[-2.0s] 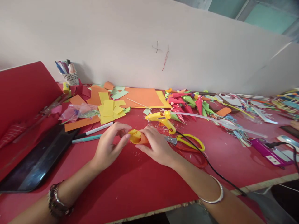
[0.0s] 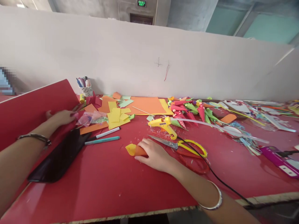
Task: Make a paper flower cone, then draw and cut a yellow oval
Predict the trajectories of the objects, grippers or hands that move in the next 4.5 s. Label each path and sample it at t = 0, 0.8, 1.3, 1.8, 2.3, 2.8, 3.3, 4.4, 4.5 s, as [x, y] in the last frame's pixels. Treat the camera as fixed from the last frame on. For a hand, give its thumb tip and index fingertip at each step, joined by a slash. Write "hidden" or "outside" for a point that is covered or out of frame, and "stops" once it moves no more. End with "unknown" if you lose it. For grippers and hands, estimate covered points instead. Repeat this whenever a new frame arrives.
orange paper cone with yellow top: [135, 150] [136, 149] [135, 148] [136, 148] [147, 143] stops
bag of pink clay: [75, 116] [78, 116] [71, 100] [110, 98] [131, 118] [141, 134] [138, 145] [125, 161] [136, 159]
right hand: [136, 157]/[140, 152] [137, 157]/[139, 150] [137, 155]/[138, 148] [137, 155]/[137, 145] [139, 147]/[140, 130] [147, 144]/[139, 133] [145, 144]/[139, 143] [135, 166]/[140, 171] [135, 166]/[140, 173]

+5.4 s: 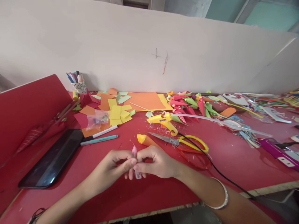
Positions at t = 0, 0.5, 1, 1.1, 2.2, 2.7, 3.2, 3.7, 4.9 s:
bag of pink clay: [135, 161] [134, 151] [133, 158] [133, 157] [128, 141] [122, 142] [124, 145] [124, 153] [117, 143]
left hand: [137, 161]/[136, 176] [133, 166]/[130, 172] [133, 169]/[129, 179] [133, 165]/[127, 178] [126, 153]/[116, 164] [128, 158]/[120, 169] [130, 160]/[123, 170] [126, 166]/[131, 145] [118, 149]/[115, 140]
right hand: [134, 169]/[142, 177] [132, 170]/[139, 176] [135, 171]/[144, 180] [134, 169]/[144, 179] [138, 152]/[136, 160] [133, 155]/[130, 153] [129, 158]/[132, 160] [127, 158]/[128, 159] [144, 141]/[138, 143]

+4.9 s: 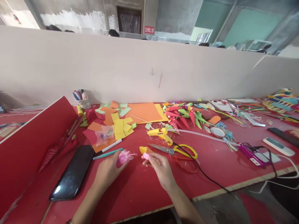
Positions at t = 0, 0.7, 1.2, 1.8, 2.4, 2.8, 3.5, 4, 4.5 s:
orange paper cone with yellow top: [147, 151] [147, 151] [147, 151] [147, 151] [147, 151] [147, 151] [147, 151] [148, 150] [139, 148]
bag of pink clay: [125, 157] [122, 153] [119, 155] stops
small pink clay ball: [146, 156] hidden hidden hidden hidden [141, 162] hidden hidden [142, 151]
left hand: [126, 160]/[122, 152] [128, 152]/[121, 143] [122, 141]/[133, 135] [123, 150]/[140, 141] [123, 148]/[136, 140] [127, 150]/[144, 143] [121, 150]/[128, 145] [124, 149]/[126, 150] [141, 149]/[142, 144]
right hand: [148, 155]/[143, 156] [151, 153]/[151, 163] [120, 181]/[124, 152] [120, 179]/[124, 148] [119, 185]/[125, 150] [136, 167]/[136, 145] [155, 152]/[149, 147] [151, 155]/[148, 148] [140, 156]/[138, 154]

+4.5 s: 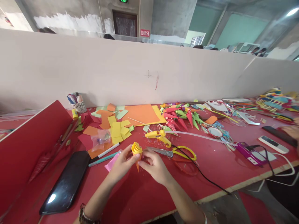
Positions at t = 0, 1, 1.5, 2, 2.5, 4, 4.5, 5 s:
orange paper cone with yellow top: [137, 153] [133, 158] [135, 160] [135, 160] [136, 160] [143, 154] [136, 160] [138, 162]
bag of pink clay: [113, 163] [113, 163] [113, 163] [113, 163] [113, 163] [121, 159] [119, 158] [127, 157]
small pink clay ball: [141, 156] [145, 148] [141, 153] [140, 154] [140, 153] [146, 142] [133, 148] [134, 147]
left hand: [139, 154]/[141, 149] [136, 159]/[136, 151] [136, 161]/[137, 157] [135, 161]/[136, 158] [135, 162]/[136, 158] [128, 163]/[125, 150] [121, 159]/[120, 150] [130, 162]/[130, 149]
right hand: [139, 162]/[136, 160] [146, 150]/[144, 147] [142, 155]/[140, 153] [142, 156]/[139, 152] [142, 155]/[139, 155] [142, 156]/[143, 145] [141, 157]/[136, 155] [136, 156]/[131, 156]

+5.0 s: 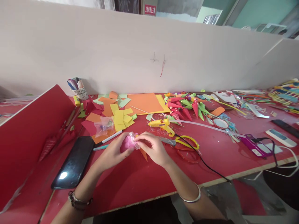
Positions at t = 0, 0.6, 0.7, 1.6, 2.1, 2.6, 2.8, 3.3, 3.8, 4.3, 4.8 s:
bag of pink clay: [129, 142] [130, 147] [131, 148] [119, 149] [112, 152] stops
small pink clay ball: hidden hidden hidden [146, 142] [154, 143] [139, 147] [140, 149] [144, 143] [147, 150] [142, 145] [144, 144]
left hand: [132, 148]/[133, 136] [131, 153]/[137, 142] [133, 153]/[137, 142] [124, 150]/[122, 134] [127, 143]/[128, 136] [128, 138]/[136, 134] [132, 139]/[139, 136] [120, 137]/[129, 134] [123, 137]/[131, 136] [144, 147]/[144, 142] [144, 146]/[147, 143]
right hand: [139, 142]/[134, 142] [133, 151]/[133, 151] [134, 151]/[134, 152] [147, 139]/[147, 141] [152, 137]/[149, 143] [139, 147]/[136, 146] [138, 148]/[139, 145] [146, 144]/[145, 145] [147, 147]/[150, 147] [146, 145]/[142, 144] [148, 148]/[143, 150]

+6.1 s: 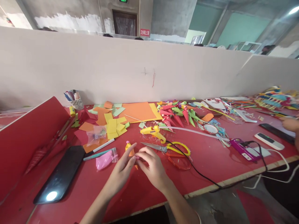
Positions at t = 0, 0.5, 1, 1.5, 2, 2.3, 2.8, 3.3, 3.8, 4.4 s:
orange paper cone with yellow top: [131, 152] [131, 152] [131, 140] [126, 145] [130, 149] [129, 153] [127, 155] [126, 160] [128, 165] [130, 163]
small pink clay ball: [128, 142] [128, 142] [132, 132] [128, 137] [134, 142] [136, 143] [134, 141] [136, 140] [132, 136] [129, 132]
small pink clay ball: [137, 157] [150, 152] [155, 148] [147, 137] [137, 150] [136, 153] [135, 153] [134, 152] [132, 149] [129, 143]
left hand: [136, 159]/[136, 145] [136, 151]/[125, 136] [133, 144]/[128, 131] [131, 149]/[131, 139] [133, 154]/[132, 142] [134, 156]/[134, 143] [134, 154]/[132, 141] [133, 154]/[133, 142] [132, 150]/[133, 140] [130, 149]/[131, 142]
right hand: [138, 159]/[133, 158] [151, 153]/[144, 149] [156, 149]/[151, 148] [148, 139]/[145, 137] [139, 152]/[135, 150] [138, 155]/[134, 153] [136, 156]/[132, 154] [137, 155]/[132, 153] [137, 155]/[132, 148] [133, 153]/[136, 151]

